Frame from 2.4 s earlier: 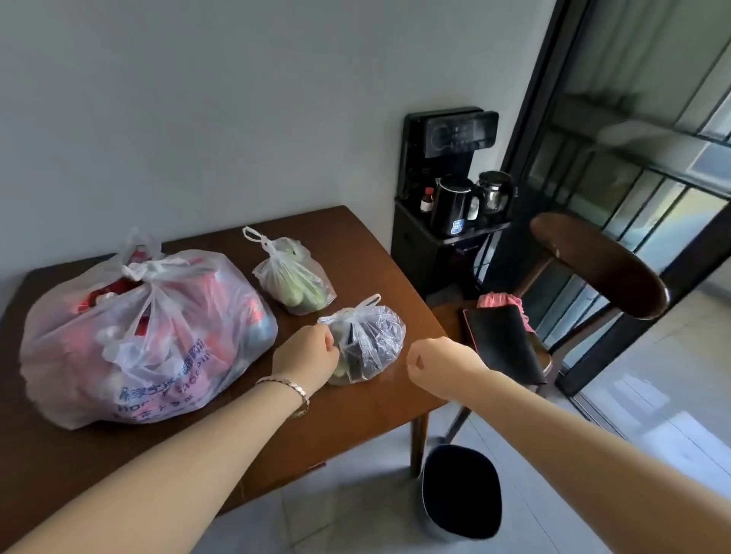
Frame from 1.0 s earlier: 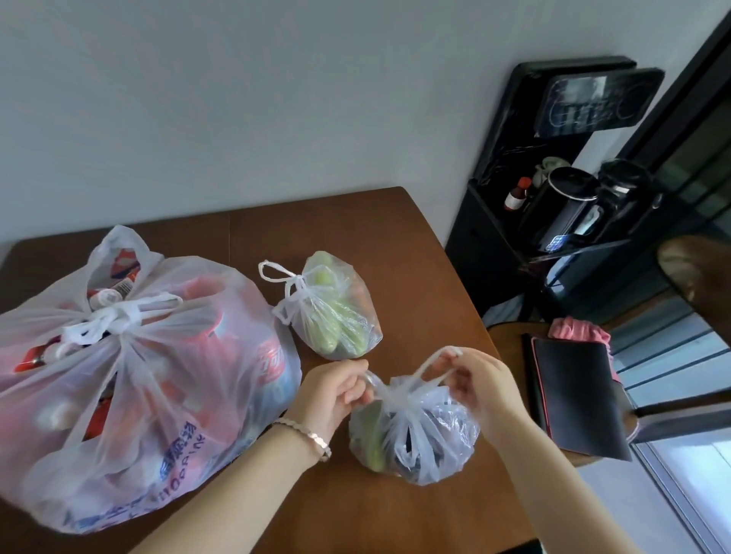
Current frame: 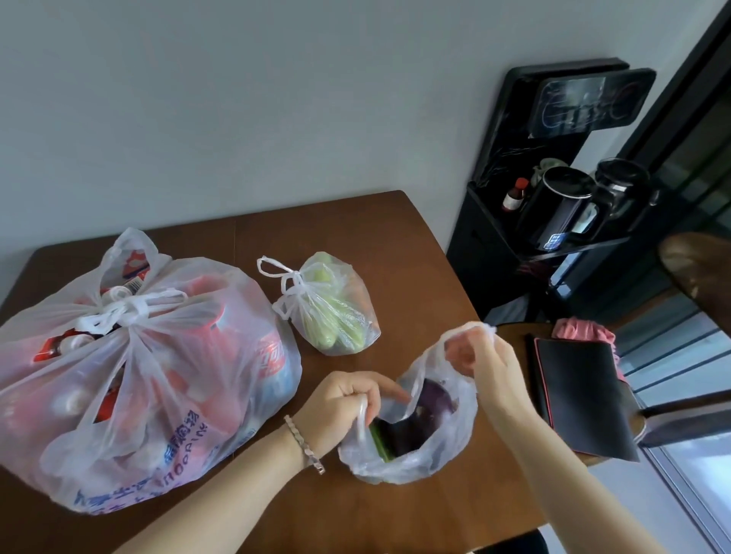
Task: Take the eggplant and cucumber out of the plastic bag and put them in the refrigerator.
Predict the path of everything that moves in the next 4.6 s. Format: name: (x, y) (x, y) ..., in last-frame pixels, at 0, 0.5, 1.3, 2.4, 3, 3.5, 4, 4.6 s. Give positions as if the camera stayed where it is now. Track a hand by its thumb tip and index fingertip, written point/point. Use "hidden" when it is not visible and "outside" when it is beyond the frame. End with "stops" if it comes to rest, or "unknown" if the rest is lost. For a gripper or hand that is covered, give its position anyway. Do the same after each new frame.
round dark purple eggplant: (423, 417) (423, 417) (410, 365) (469, 316) (446, 344) (438, 345) (434, 333) (445, 333)
short green cucumber: (380, 441) (380, 441) (380, 441) (380, 441) (385, 392) (389, 357) (331, 329) (323, 372)
clear plastic bag for eggplant and cucumber: (411, 423) (408, 437) (407, 352) (419, 373) (403, 391) (392, 391) (370, 390) (348, 424)
left hand: (370, 408)/(376, 430) (341, 408)/(348, 375) (354, 389)/(357, 300) (357, 352)/(362, 348) (385, 357)/(365, 360) (410, 373)/(388, 342) (362, 306)/(353, 318) (366, 374)/(378, 353)
right hand: (467, 336)/(446, 345) (431, 401)/(416, 396) (412, 374)/(398, 354) (477, 288)/(470, 288) (445, 315)/(456, 304) (433, 317)/(456, 304) (417, 311)/(460, 290) (481, 325)/(424, 313)

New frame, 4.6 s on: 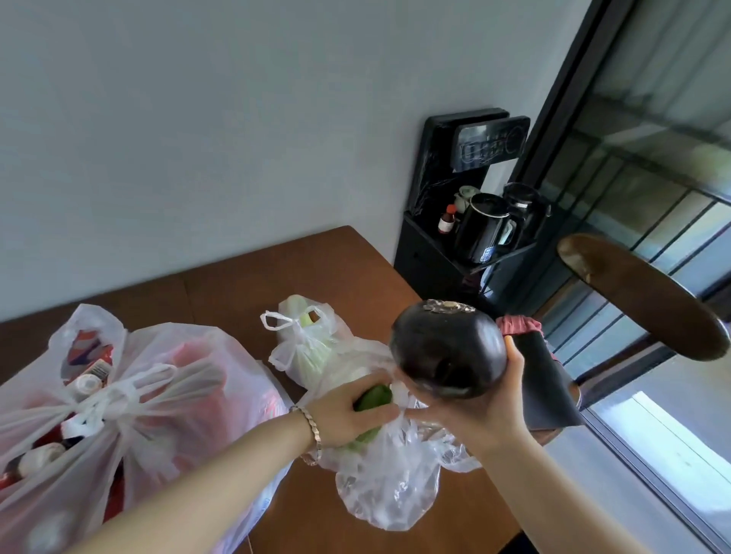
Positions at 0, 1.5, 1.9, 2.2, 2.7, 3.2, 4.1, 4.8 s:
round dark purple eggplant: (448, 348) outside hidden hidden hidden hidden hidden hidden
short green cucumber: (370, 409) outside hidden hidden hidden hidden hidden hidden
left hand: (403, 402)/(405, 379) outside unknown
right hand: (491, 334)/(435, 334) outside unknown

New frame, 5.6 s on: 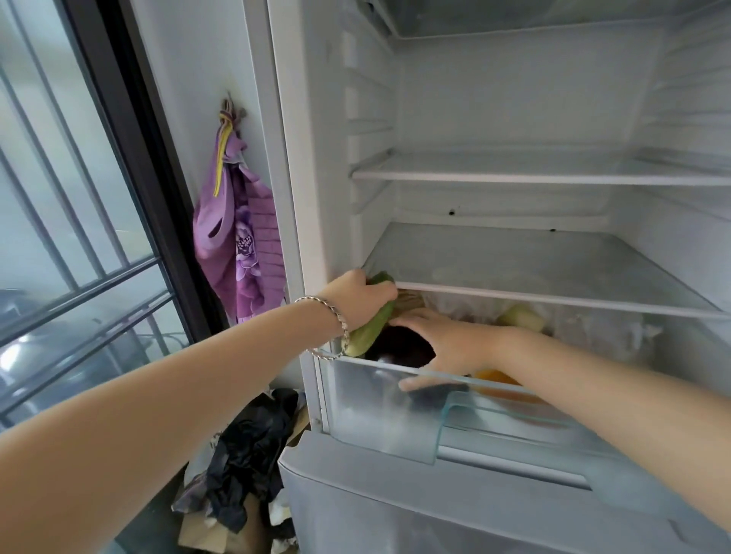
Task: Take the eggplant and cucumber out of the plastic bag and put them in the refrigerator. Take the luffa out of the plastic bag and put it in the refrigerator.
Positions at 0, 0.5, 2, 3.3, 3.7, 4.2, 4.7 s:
clear crisper drawer: (514, 411) (514, 411) (505, 329) hidden hidden hidden hidden
round dark purple eggplant: (400, 354) (409, 357) (407, 315) hidden hidden hidden hidden
short green cucumber: (370, 316) (350, 393) (383, 324) hidden hidden hidden hidden
left hand: (394, 287)/(378, 298) (367, 392)/(356, 367) (475, 332)/(466, 287) unknown
right hand: (396, 385)/(383, 315) (399, 375)/(390, 322) (526, 338)/(567, 308) unknown

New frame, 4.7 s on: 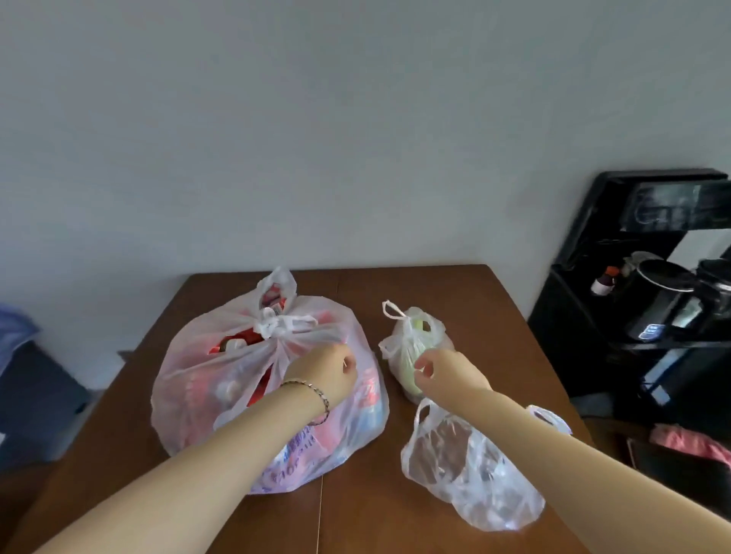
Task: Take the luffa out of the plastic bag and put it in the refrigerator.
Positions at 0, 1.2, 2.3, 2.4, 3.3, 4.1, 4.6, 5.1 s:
translucent plastic bag for luffas: (413, 346) (436, 344) (447, 364) (445, 364) (442, 368) (446, 366) (451, 372) (451, 378)
left hand: (340, 358)/(340, 376) (454, 335)/(440, 343) (468, 358)/(462, 356) (467, 363)/(463, 359) (469, 365)/(468, 370) (472, 351)/(470, 355) (457, 355)/(460, 360) (440, 352)/(454, 364)
right hand: (421, 368)/(416, 369) (466, 335)/(473, 348) (471, 374)/(462, 390) (470, 369)/(462, 395) (464, 372)/(471, 380) (497, 319)/(498, 312) (468, 360)/(480, 379) (541, 341)/(518, 314)

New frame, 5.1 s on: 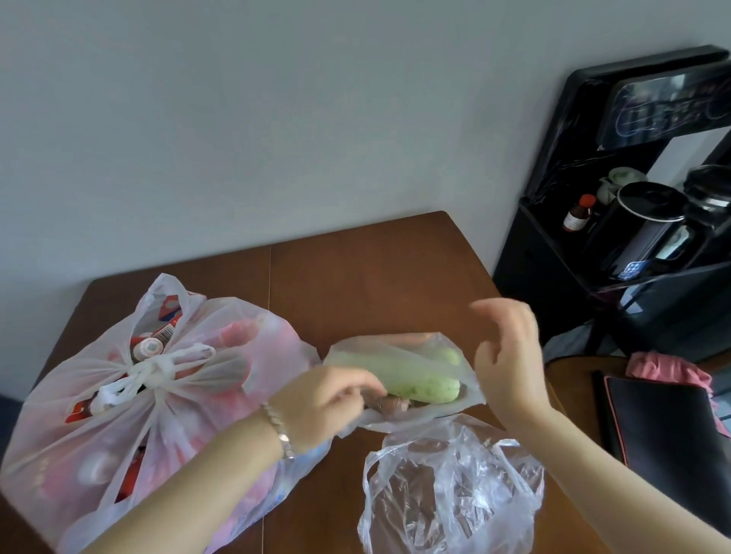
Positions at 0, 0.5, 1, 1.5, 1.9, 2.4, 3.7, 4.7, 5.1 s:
translucent plastic bag for luffas: (402, 379) (401, 357) (424, 370) (423, 369) (431, 391) (431, 391) hidden hidden hidden
large pale green luffa: (400, 380) (400, 380) (395, 365) (404, 387) (311, 358) (317, 323) hidden hidden hidden
smaller pale green luffa: (432, 359) (432, 359) (432, 359) (432, 359) (432, 359) (404, 356) hidden hidden hidden
left hand: (359, 392)/(387, 396) (324, 387)/(339, 307) (384, 375)/(369, 288) (411, 436)/(418, 336) (363, 367)/(339, 372) (355, 344)/(340, 355) unknown
right hand: (500, 342)/(468, 308) (482, 355)/(452, 303) (416, 397)/(413, 353) (421, 432)/(434, 402) (428, 364)/(408, 373) (420, 368)/(415, 348) unknown

